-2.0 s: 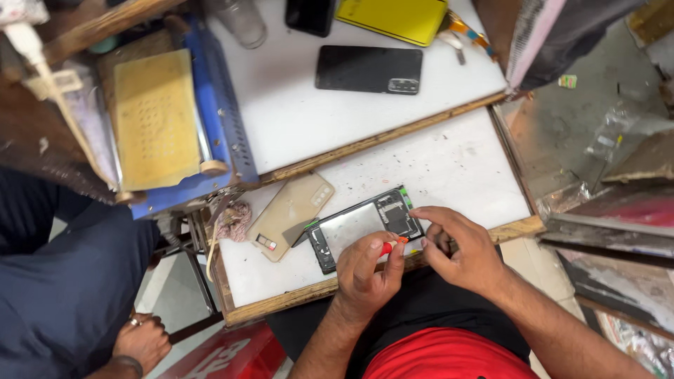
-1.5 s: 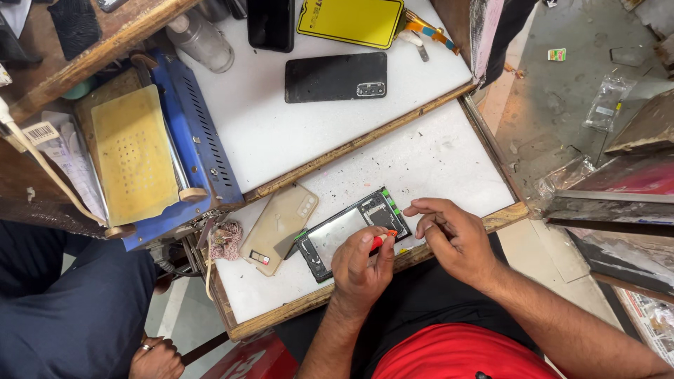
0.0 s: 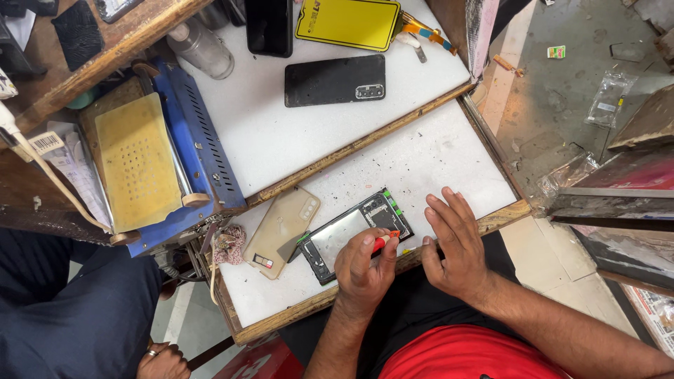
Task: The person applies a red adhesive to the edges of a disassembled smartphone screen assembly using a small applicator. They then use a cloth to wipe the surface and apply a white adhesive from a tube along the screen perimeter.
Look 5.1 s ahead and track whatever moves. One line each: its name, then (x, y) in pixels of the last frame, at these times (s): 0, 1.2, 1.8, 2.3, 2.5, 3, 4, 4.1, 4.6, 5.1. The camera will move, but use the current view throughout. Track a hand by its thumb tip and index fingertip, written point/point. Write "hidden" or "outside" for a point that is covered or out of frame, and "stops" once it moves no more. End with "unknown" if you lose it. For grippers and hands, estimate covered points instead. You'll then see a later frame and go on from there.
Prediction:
red applicator pen with orange tip: (379, 243) (382, 244) (392, 238) (400, 234) (352, 247) (338, 252) (357, 257) (357, 256) (363, 255) (378, 246)
left hand: (397, 237)/(370, 234) (400, 238)/(374, 237) (408, 235)/(401, 223) (405, 236)/(395, 227) (369, 244)/(332, 231) (356, 250)/(314, 240) (373, 254)/(331, 249) (373, 254)/(331, 248) (383, 245)/(345, 250) (395, 238)/(368, 237)
right hand: (431, 237)/(428, 209) (436, 237)/(428, 210) (437, 236)/(426, 210) (434, 240)/(421, 215) (429, 241)/(419, 225) (422, 243)/(421, 232) (398, 248)/(399, 239) (397, 248)/(399, 239) (407, 243)/(408, 207) (434, 214)/(419, 194)

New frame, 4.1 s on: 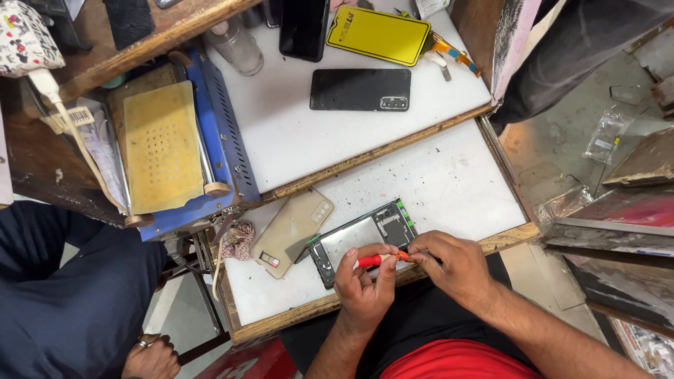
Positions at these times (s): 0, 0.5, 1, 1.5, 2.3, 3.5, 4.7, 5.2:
red applicator pen with orange tip: (374, 260) (385, 257) (399, 250) (401, 252) (401, 248) (373, 226) (375, 228) (404, 248)
left hand: (390, 258)/(354, 247) (403, 250)/(371, 250) (414, 245)/(393, 240) (415, 245)/(393, 241) (416, 245)/(394, 237) (389, 225)/(351, 197) (391, 228)/(355, 200) (421, 247)/(416, 236)
right hand: (412, 256)/(415, 247) (423, 252)/(427, 217) (452, 226)/(439, 205) (453, 227)/(438, 206) (454, 227)/(439, 205) (451, 233)/(435, 217) stops

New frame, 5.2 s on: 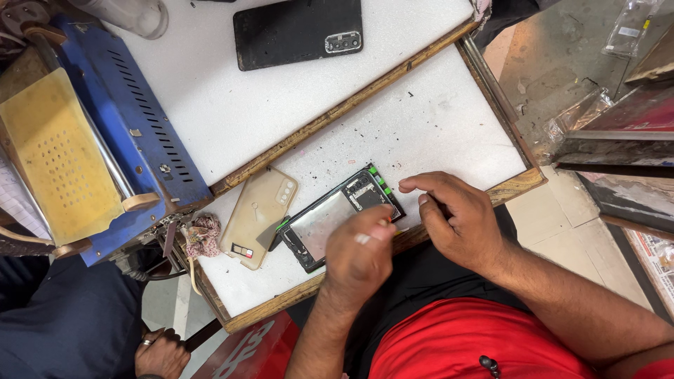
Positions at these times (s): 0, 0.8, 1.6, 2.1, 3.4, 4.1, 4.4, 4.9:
red applicator pen with orange tip: (371, 233) hidden hidden (395, 222) (397, 227) (297, 218) (201, 264) (202, 266)
left hand: (394, 223)/(379, 223) (388, 222)/(395, 213) (398, 234)/(412, 219) (409, 236)/(421, 228) (410, 233)/(424, 227) (310, 233)/(297, 222) (220, 277)/(198, 263) (205, 300)/(183, 291)
right hand: (428, 197)/(408, 181) (427, 197)/(407, 181) (419, 208)/(400, 176) (417, 211)/(400, 175) (424, 202)/(414, 150) (424, 201)/(409, 160) (407, 197)/(388, 163) (398, 23)/outside

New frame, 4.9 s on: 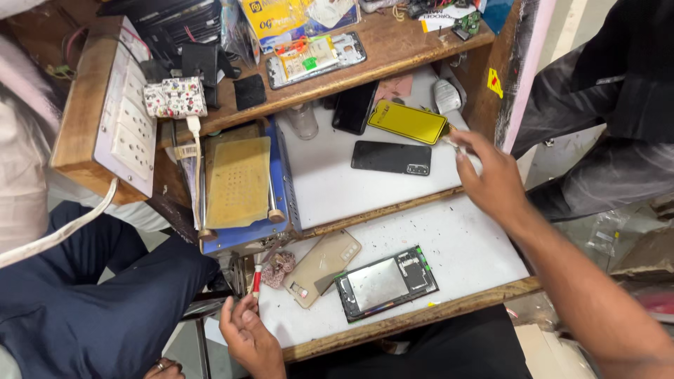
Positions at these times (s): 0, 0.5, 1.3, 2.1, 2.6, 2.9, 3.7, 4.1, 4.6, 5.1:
pink patterned cloth: (278, 266) (278, 266) (278, 266) (271, 256) (364, 321) (380, 323) (380, 319) (404, 281) stops
white glue tube with green nozzle: (447, 96) (417, 72) (418, 98) (461, 249) stops
left hand: (247, 313)/(230, 300) (251, 311)/(235, 300) (267, 315)/(266, 304) (268, 268)/(262, 266) (350, 330)/(347, 313) (359, 317)/(367, 313) (379, 300)/(387, 307) (394, 273)/(399, 256) (398, 273)/(403, 254) (399, 276)/(403, 254)
right hand: (459, 159)/(456, 136) (430, 103)/(428, 98) (439, 76)/(429, 68) (469, 240)/(458, 233) (368, 297)/(361, 293) (391, 300)/(387, 297) (384, 338)/(380, 334) (416, 297)/(413, 284) stops

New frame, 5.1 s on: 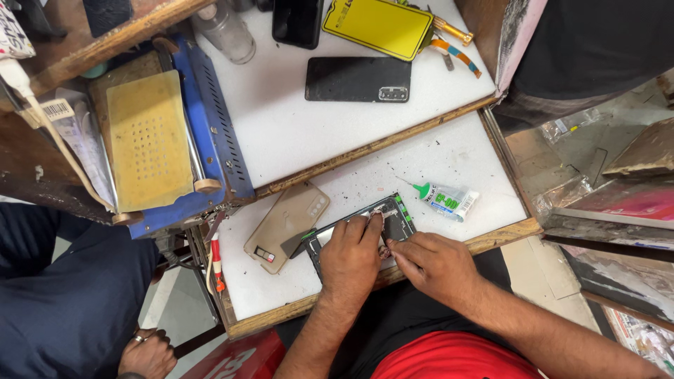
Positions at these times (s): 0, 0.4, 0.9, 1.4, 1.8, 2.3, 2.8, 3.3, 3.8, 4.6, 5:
pink patterned cloth: (383, 244) (384, 248) (385, 233) (389, 234) (389, 234) (394, 245) (392, 237) (392, 243) (225, 101) stops
white glue tube with green nozzle: (448, 201) (448, 201) (448, 201) (448, 201) (448, 201) (448, 201) (448, 201) (448, 201) (432, 203) (370, 278) (350, 270)
thin metal pin: (404, 180) (404, 180) hidden hidden hidden hidden hidden hidden hidden (410, 253) (393, 265)
left hand: (374, 238)/(377, 215) (374, 235)/(379, 212) (380, 233)/(384, 203) (382, 230)/(387, 205) (386, 233)/(389, 209) (388, 239)/(392, 216) (388, 237)/(392, 214) (381, 240)/(387, 217) (285, 154)/(258, 126) (374, 303)/(348, 274) (339, 292)/(324, 258)
right hand: (396, 256)/(392, 245) (395, 257)/(392, 247) (395, 249)/(392, 240) (398, 250)/(396, 240) (399, 250)/(396, 236) (403, 253)/(400, 241) (403, 254)/(400, 243) (407, 251)/(402, 235) (419, 209)/(416, 184) (410, 258)/(396, 251) (398, 265)/(389, 266)

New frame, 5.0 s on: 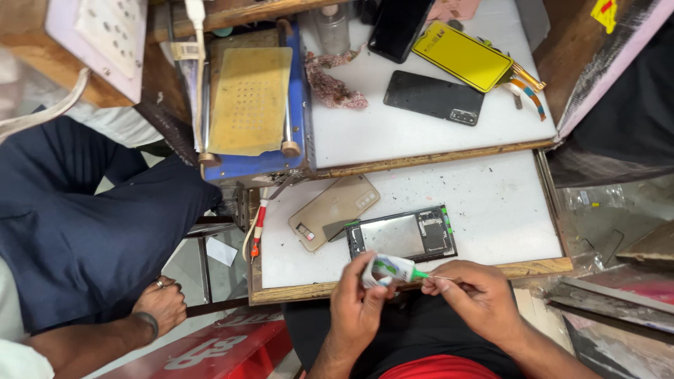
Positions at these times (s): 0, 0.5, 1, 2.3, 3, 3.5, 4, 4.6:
white glue tube with green nozzle: (391, 272) (367, 277) (305, 272) (316, 271) (327, 273) (406, 223) (424, 220) (425, 221)
thin metal pin: (437, 278) (419, 290) hidden (487, 206) (486, 207) (492, 211) stops
left hand: (382, 285)/(372, 252) (344, 259)/(350, 266) (279, 256)/(301, 253) (304, 268)/(313, 258) (321, 274)/(316, 262) (404, 225)/(409, 206) (415, 222)/(425, 205) (413, 222)/(426, 205)
right hand: (441, 279)/(432, 279) (428, 290)/(425, 285) (486, 243)/(482, 244) (506, 201)/(498, 200) (503, 202)/(497, 200) (431, 281)/(423, 263) (418, 279)/(416, 267) (418, 279)/(418, 268)

